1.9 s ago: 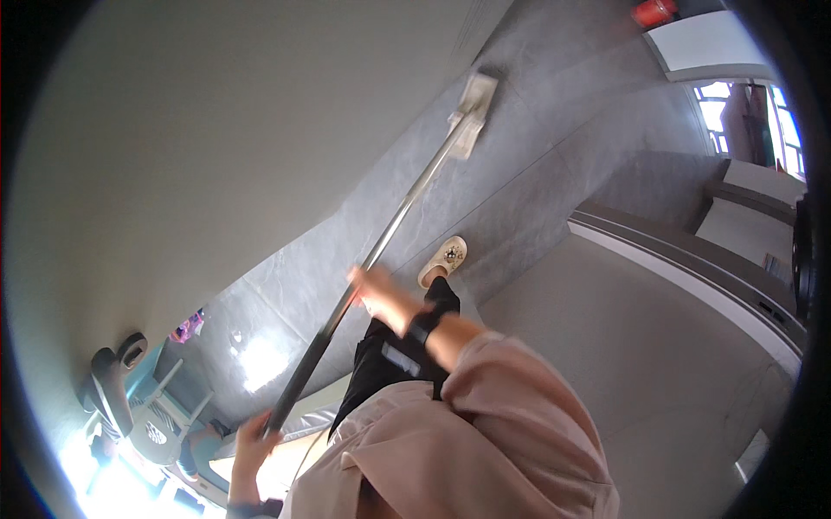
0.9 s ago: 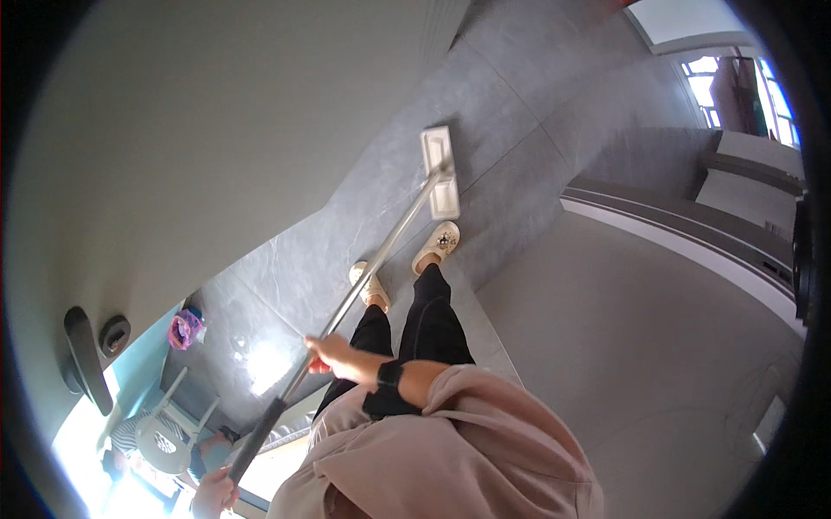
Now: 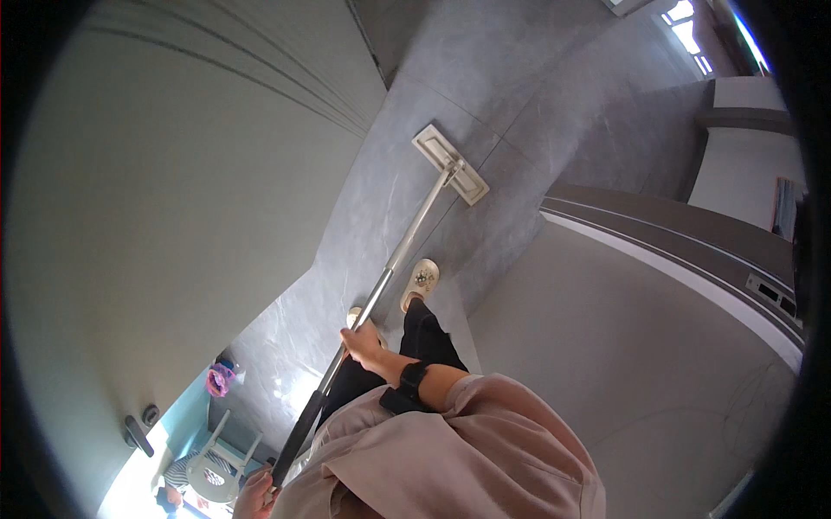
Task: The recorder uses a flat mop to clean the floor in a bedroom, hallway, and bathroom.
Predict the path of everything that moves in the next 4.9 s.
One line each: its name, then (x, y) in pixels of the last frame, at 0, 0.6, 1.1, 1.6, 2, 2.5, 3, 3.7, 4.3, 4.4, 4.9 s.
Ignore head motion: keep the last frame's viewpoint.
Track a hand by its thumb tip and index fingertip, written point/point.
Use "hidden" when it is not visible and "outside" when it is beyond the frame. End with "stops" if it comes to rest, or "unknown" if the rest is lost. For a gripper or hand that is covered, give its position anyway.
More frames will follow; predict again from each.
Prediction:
flat mop with metal pole: (386, 278) (424, 144) (369, 148) (465, 6) outside outside outside outside outside outside outside
left hand: (258, 469)/(265, 474) (308, 343)/(316, 337) (195, 422)/(202, 414) (392, 110)/(393, 118) outside unknown
right hand: (344, 332)/(348, 332) (406, 162)/(405, 167) (301, 221)/(302, 237) (425, 46)/(430, 52) outside (579, 12)/(574, 12) outside outside outside outside outside

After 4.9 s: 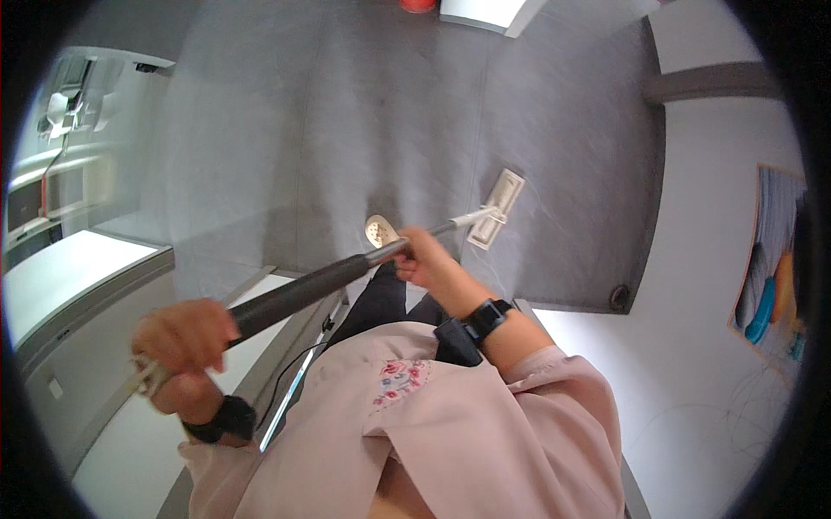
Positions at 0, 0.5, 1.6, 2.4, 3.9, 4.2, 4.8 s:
flat mop with metal pole: (393, 248) (227, 204) (281, 37) (246, 34) outside outside outside
left hand: (197, 391)/(182, 381) (155, 476)/(139, 461) (75, 222)/(81, 164) (88, 93)/(81, 114) outside outside unknown
right hand: (398, 232)/(399, 245) (247, 193)/(259, 208) (298, 83)/(317, 89) (294, 66)/(301, 70) outside outside outside

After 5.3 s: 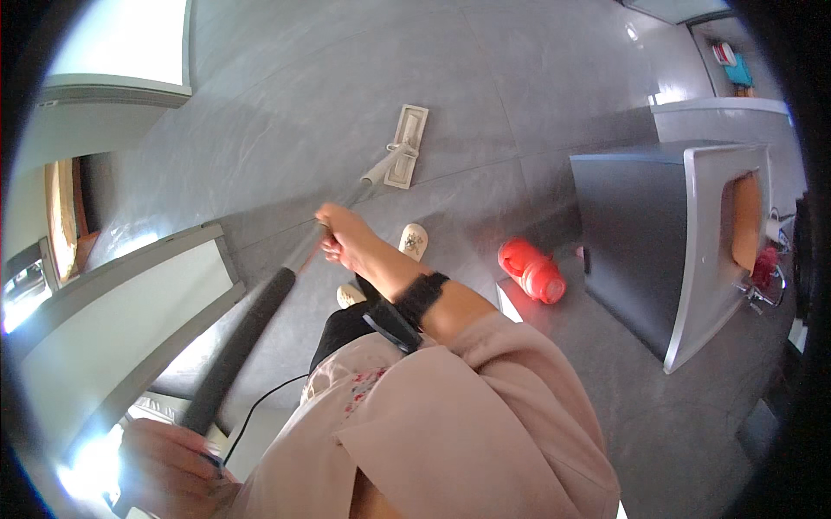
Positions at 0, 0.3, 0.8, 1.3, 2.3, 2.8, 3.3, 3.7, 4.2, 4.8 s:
flat mop with metal pole: (318, 232) (328, 269) (271, 321) (250, 308) (251, 411) (269, 337) (253, 384) (240, 395) (209, 321) (253, 352)
left hand: (188, 502)/(195, 496) (147, 425)/(153, 420) outside (251, 499)/(243, 492) outside (256, 483)/(255, 476) outside outside (211, 437)/(210, 432) (272, 501)/(270, 497)
right hand: (320, 216)/(336, 235) (348, 250)/(359, 261) (305, 273)/(317, 289) (286, 247)/(293, 258) (263, 419)/(266, 425) (285, 342)/(290, 344) (272, 391)/(276, 395) (253, 409)/(258, 413) (227, 298)/(233, 300) (264, 369)/(273, 372)

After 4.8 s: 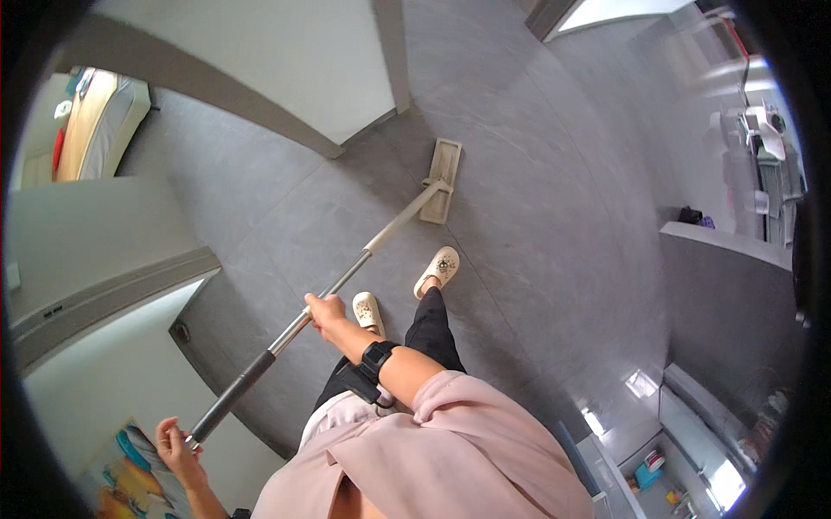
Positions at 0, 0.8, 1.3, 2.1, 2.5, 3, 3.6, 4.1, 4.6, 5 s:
flat mop with metal pole: (339, 283) (381, 261) (397, 262) (562, 212) (604, 283) (651, 176) (641, 208) (659, 204) (619, 143) (568, 194)
left hand: (173, 426)/(174, 419) (241, 401)/(237, 384) (227, 386)/(228, 374) (197, 411)/(178, 366) (790, 237)/(748, 216) unknown
right hand: (310, 291)/(313, 305) (352, 267)/(353, 281) (359, 267)/(359, 277) (501, 189)/(493, 205) (537, 256)/(532, 264) (589, 158)/(589, 164) (574, 200)/(573, 205) (599, 183)/(594, 190) (588, 135)/(583, 136) (547, 194)/(541, 194)

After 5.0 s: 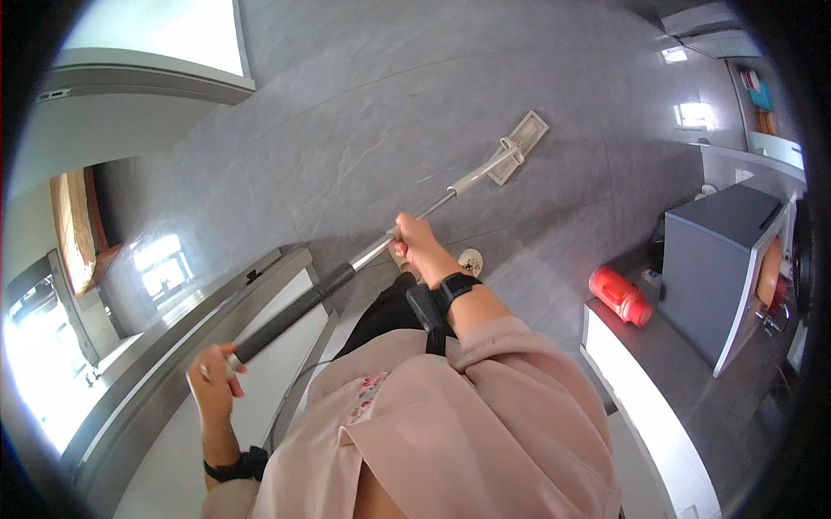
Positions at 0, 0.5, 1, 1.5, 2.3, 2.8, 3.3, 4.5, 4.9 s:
flat mop with metal pole: (386, 241) (383, 251) (398, 257) (591, 212) (661, 185) (676, 217) (673, 85) (752, 142) (736, 122)
left hand: (219, 350)/(232, 353) (245, 363)/(246, 348) (216, 409)/(218, 394) (497, 332)/(475, 319) (752, 390)/(727, 414) (749, 216)/(732, 204) unknown
right hand: (396, 218)/(394, 228) (399, 227)/(398, 236) (369, 266)/(369, 279) (553, 191)/(555, 202) (586, 152)/(591, 168) (624, 211)/(623, 221) (592, 72)/(598, 82) (707, 130)/(707, 136) (695, 127)/(695, 131)

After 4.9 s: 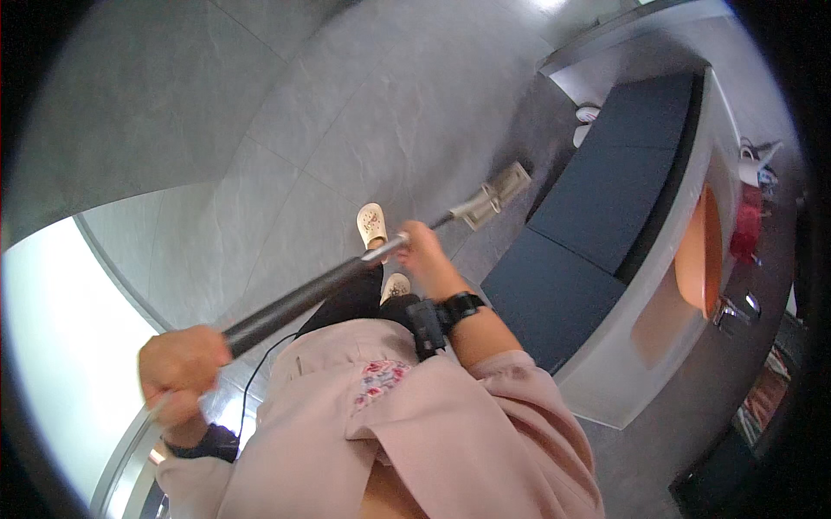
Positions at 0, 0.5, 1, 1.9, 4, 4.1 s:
flat mop with metal pole: (392, 244) (402, 143) (436, 104) (418, 27) (351, 34) (347, 36)
left hand: (203, 405)/(193, 403) (100, 221)/(96, 263) (171, 95)/(153, 144) (190, 48)/(144, 129) (343, 168)/(339, 178) (338, 172)/(335, 181)
right hand: (402, 224)/(405, 231) (409, 165)/(409, 177) (424, 133)/(423, 142) (398, 62)/(402, 68) (350, 69)/(353, 72) (347, 70)/(349, 74)

